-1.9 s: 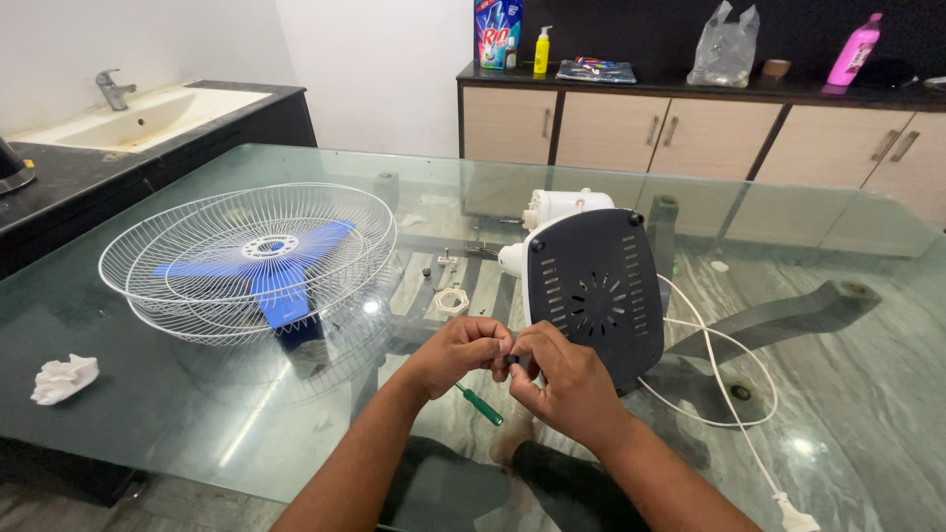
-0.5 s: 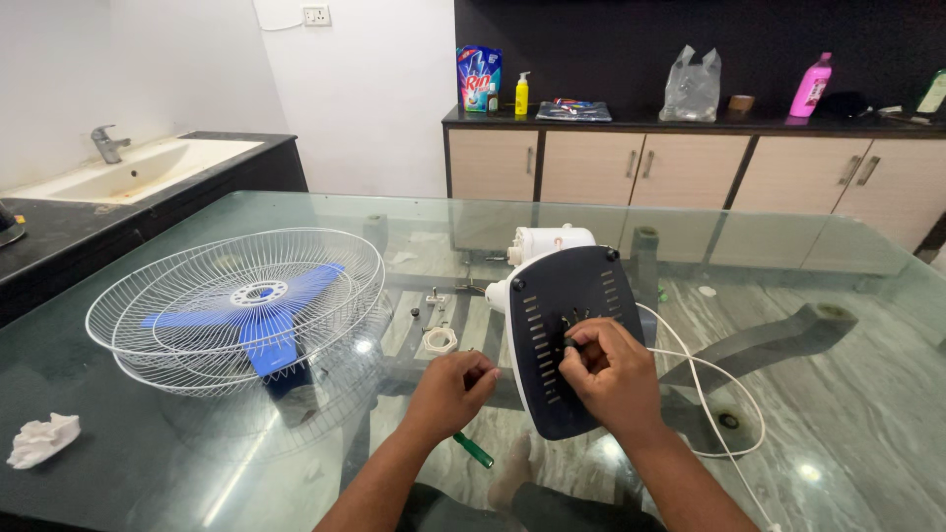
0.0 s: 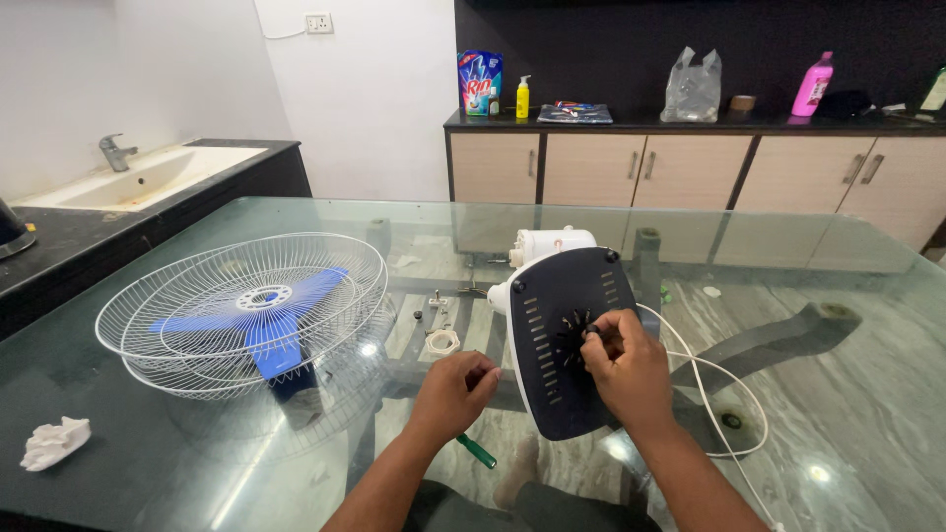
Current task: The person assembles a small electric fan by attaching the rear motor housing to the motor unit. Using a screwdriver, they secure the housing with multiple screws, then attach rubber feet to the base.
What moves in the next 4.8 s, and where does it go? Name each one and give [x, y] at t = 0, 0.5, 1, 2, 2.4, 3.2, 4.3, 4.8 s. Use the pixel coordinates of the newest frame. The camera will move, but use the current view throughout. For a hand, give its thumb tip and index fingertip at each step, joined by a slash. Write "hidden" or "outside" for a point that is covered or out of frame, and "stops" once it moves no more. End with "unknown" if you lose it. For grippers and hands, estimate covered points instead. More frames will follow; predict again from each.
white fan body with black base: [573, 334] [573, 331] [566, 325] [560, 317] [573, 314] [557, 332] [544, 335] [546, 342]
small black rubber foot with screw: [590, 331] [577, 344] [576, 340] hidden hidden [617, 327] [618, 324] [601, 330]
left hand: [496, 371]/[490, 375] [541, 262]/[520, 245] [501, 301]/[492, 314] [478, 341]/[500, 342] [501, 345]/[495, 337] [494, 341]/[472, 316] [493, 338]/[485, 319] [506, 336]/[487, 302]
right hand: [591, 335]/[597, 331] [580, 348]/[585, 341] [578, 346]/[585, 340] [630, 330]/[618, 335] [645, 321]/[632, 327] [620, 330]/[626, 329] [618, 331]/[621, 330] [599, 337]/[609, 329]

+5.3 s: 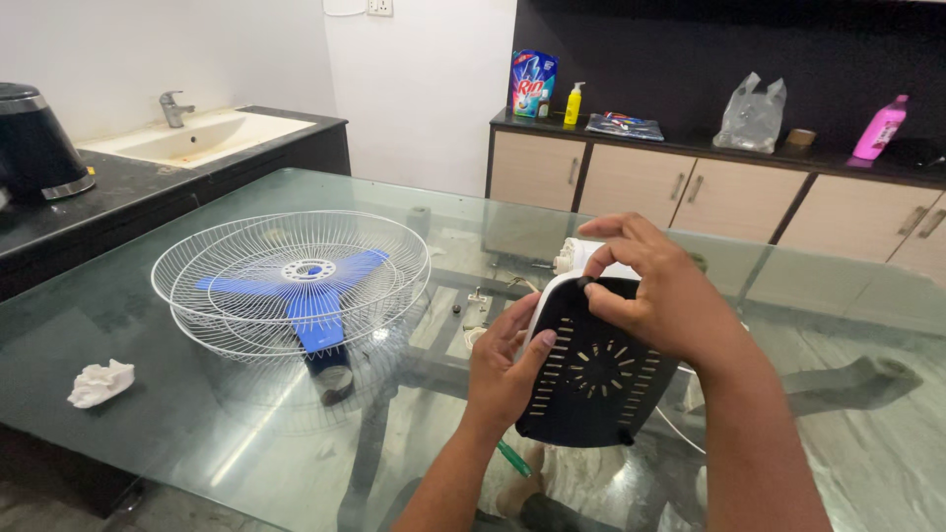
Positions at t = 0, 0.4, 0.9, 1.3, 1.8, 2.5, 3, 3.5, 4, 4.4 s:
white fan body with black base: [596, 356] [603, 358] [606, 358] [606, 360] [605, 355] [587, 341] [583, 341] [581, 348] stops
green-handled screwdriver: [510, 455] [510, 455] [510, 455] [510, 455] [510, 455] [510, 455] [510, 455] [510, 455] [488, 425] [489, 426]
small black rubber foot with screw: [585, 282] [584, 291] [590, 297] [588, 298] [586, 289] [549, 284] [520, 291] stops
left hand: [551, 334]/[542, 297] [562, 340]/[553, 302] [565, 344]/[557, 305] [569, 349]/[562, 309] [563, 343]/[559, 306] [544, 285]/[558, 261] [526, 293]/[531, 273] [520, 298]/[529, 276] stops
right hand: [597, 296]/[602, 286] [594, 307]/[601, 299] [610, 312]/[607, 302] [608, 311]/[611, 301] [598, 302]/[589, 271] [557, 299]/[593, 246] [538, 336]/[549, 323] [499, 404]/[506, 407] [498, 465]/[494, 448] [504, 469]/[491, 439]

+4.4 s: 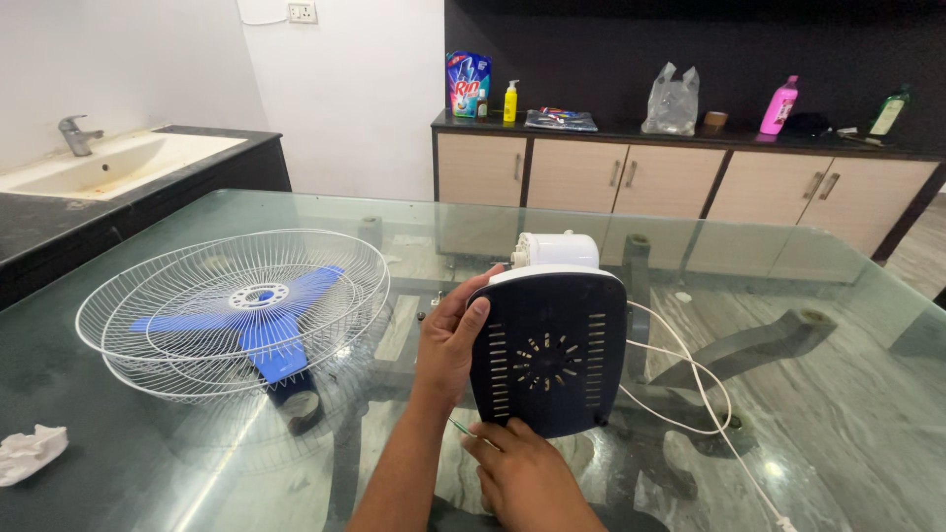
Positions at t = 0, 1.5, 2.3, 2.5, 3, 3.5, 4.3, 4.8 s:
green-handled screwdriver: [466, 432] [491, 410] [554, 376] [537, 375] [543, 359] [548, 365] [540, 347] [541, 343]
right hand: [484, 473]/[469, 445] [519, 432]/[496, 428] [526, 377]/[527, 333] [513, 374]/[526, 344] [523, 358]/[531, 344] [527, 363]/[529, 343] [539, 349]/[587, 333] [553, 350]/[583, 320]

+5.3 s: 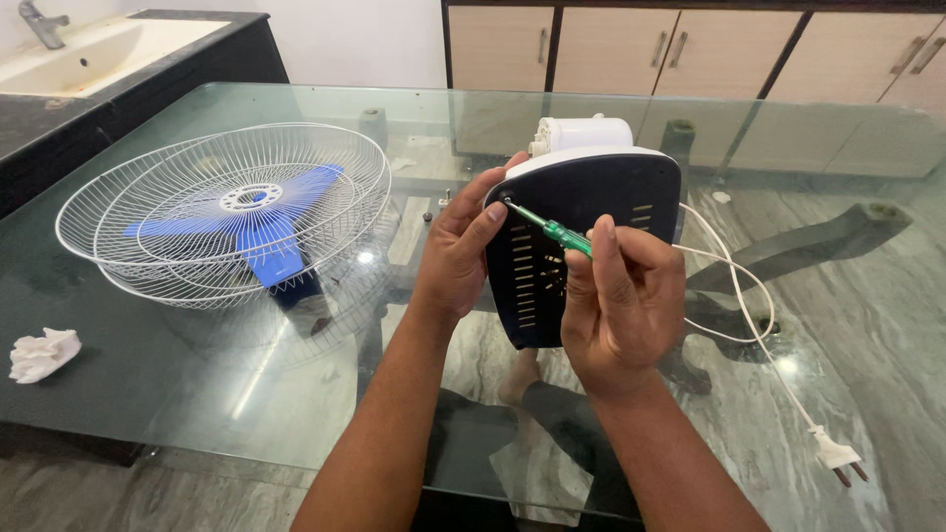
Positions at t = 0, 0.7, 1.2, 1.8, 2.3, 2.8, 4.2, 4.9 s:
green-handled screwdriver: [560, 233] [550, 242] [555, 256] [567, 241] [562, 239] [559, 243] [539, 251] [564, 268]
left hand: [498, 210]/[507, 169] [499, 211]/[507, 171] [502, 209]/[510, 169] [503, 208]/[511, 169] [500, 206]/[509, 167] [501, 207]/[510, 166] [507, 211]/[511, 168] [519, 213]/[526, 172]
right hand: [568, 252]/[597, 216] [559, 262]/[571, 245] [554, 272]/[597, 263] [571, 265]/[612, 253] [562, 259]/[583, 242] [560, 265]/[586, 243] [531, 291]/[563, 280] [557, 276]/[574, 258]

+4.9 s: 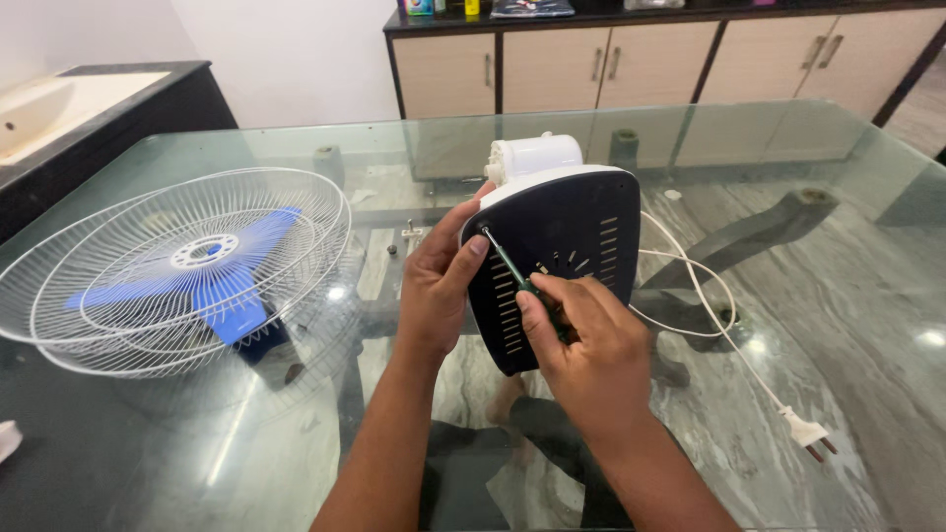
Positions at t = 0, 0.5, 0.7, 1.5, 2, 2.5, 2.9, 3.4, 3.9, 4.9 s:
green-handled screwdriver: [529, 288] [554, 272] [545, 276] [550, 269] [548, 267] [544, 262] [541, 260] [541, 258] [539, 271] [537, 261]
right hand: [524, 297]/[538, 277] [541, 269]/[544, 245] [541, 271]/[532, 257] [545, 261]/[538, 253] [533, 264]/[534, 241] [526, 254]/[538, 255] [524, 254]/[536, 245] [524, 262]/[533, 237] [522, 265]/[526, 246] [528, 260]/[523, 239]

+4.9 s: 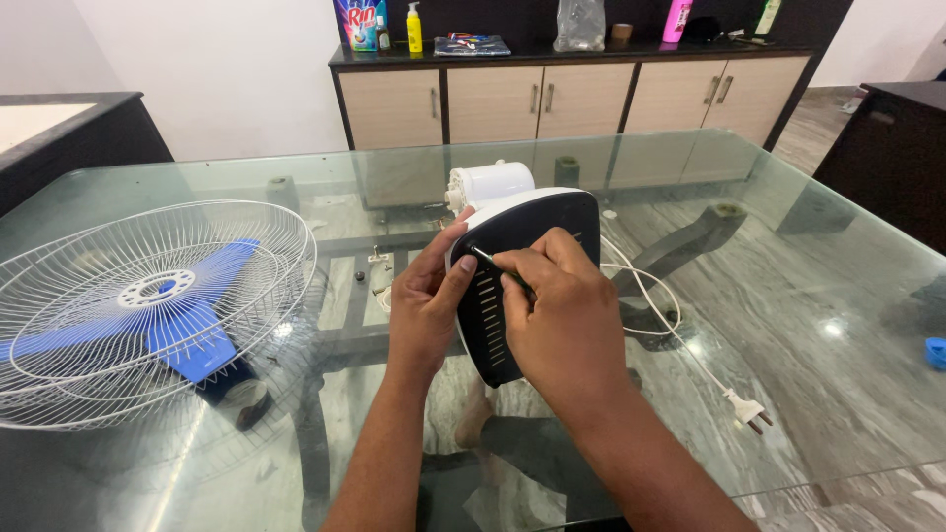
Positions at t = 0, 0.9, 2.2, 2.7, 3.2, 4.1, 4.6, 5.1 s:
green-handled screwdriver: [516, 279] [514, 281] [515, 291] [523, 286] [511, 271] [510, 274] [491, 257] [492, 260]
right hand: [507, 279]/[502, 260] [502, 278]/[504, 268] [500, 282]/[499, 266] [507, 284]/[505, 266] [497, 265]/[506, 266] [497, 274]/[498, 262] [497, 258]/[513, 267] [499, 261]/[522, 275]

